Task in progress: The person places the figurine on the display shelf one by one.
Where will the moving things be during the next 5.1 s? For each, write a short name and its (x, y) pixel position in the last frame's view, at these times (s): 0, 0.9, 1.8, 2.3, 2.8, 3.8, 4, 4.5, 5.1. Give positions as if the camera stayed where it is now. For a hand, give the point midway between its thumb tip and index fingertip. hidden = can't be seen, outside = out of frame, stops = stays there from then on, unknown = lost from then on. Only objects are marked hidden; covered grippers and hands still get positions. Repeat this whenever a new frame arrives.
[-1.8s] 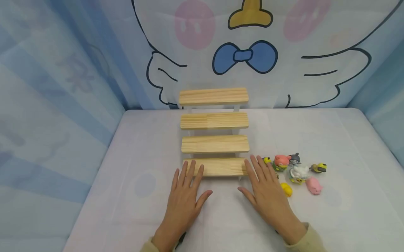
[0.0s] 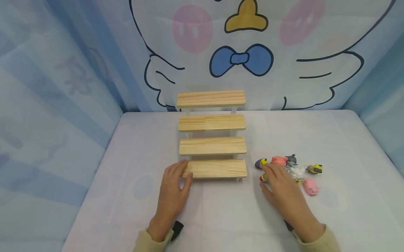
yellow minion figurine with crown and red robe: (264, 178) (264, 178) (267, 179) (266, 178) (266, 178) (264, 174) (263, 173) (263, 166) (261, 161)
right hand: (262, 176) (267, 177) (267, 177) (266, 177) (266, 175) (266, 171) (265, 169) (265, 165) (263, 159)

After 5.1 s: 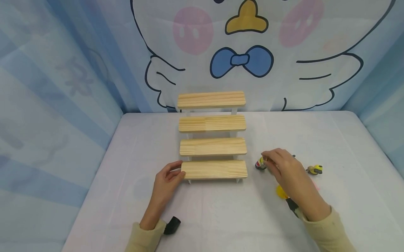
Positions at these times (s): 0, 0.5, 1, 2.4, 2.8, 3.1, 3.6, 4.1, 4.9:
yellow minion figurine with crown and red robe: (261, 162) (260, 154) (257, 148) (244, 131) (239, 126) (232, 122) (226, 118) (217, 112) (208, 104)
right hand: (264, 160) (262, 153) (259, 146) (247, 129) (240, 124) (234, 119) (227, 115) (217, 110) (206, 102)

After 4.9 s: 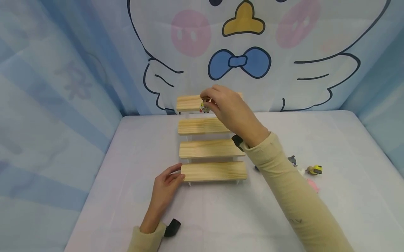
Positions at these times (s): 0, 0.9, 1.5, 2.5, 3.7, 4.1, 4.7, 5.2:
yellow minion figurine with crown and red robe: (206, 106) (195, 98) stops
right hand: (204, 104) (192, 96) (191, 94) (188, 92) (194, 89) (203, 94) (211, 109) (225, 119)

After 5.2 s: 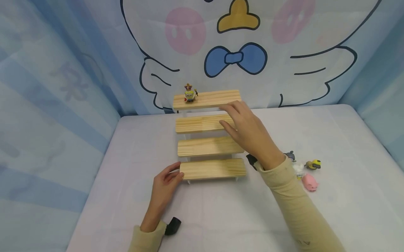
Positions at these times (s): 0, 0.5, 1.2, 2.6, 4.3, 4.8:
yellow minion figurine with dark purple cape: hidden (258, 163) (258, 163) (258, 163) (256, 160) (256, 155)
right hand: (221, 116) (234, 124) (246, 140) (259, 161) (258, 162) (257, 156)

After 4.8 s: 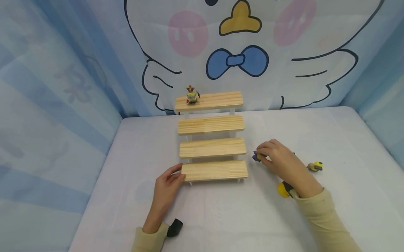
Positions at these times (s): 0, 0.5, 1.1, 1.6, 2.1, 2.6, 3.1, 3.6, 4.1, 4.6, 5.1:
yellow minion figurine with dark purple cape: (258, 156) (258, 148) (257, 139) (254, 130) (248, 122) (242, 113) (235, 105) (229, 99) (226, 97) stops
right hand: (259, 157) (258, 149) (258, 140) (256, 132) (250, 124) (245, 114) (237, 105) (229, 98) (227, 96) stops

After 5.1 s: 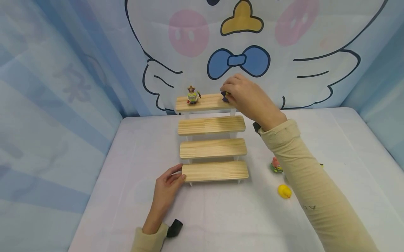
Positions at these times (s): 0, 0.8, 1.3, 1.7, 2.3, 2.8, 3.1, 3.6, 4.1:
right hand: (225, 96) (228, 95) (239, 99) (248, 108) (252, 123) (255, 137) (257, 144) (261, 154) (266, 161)

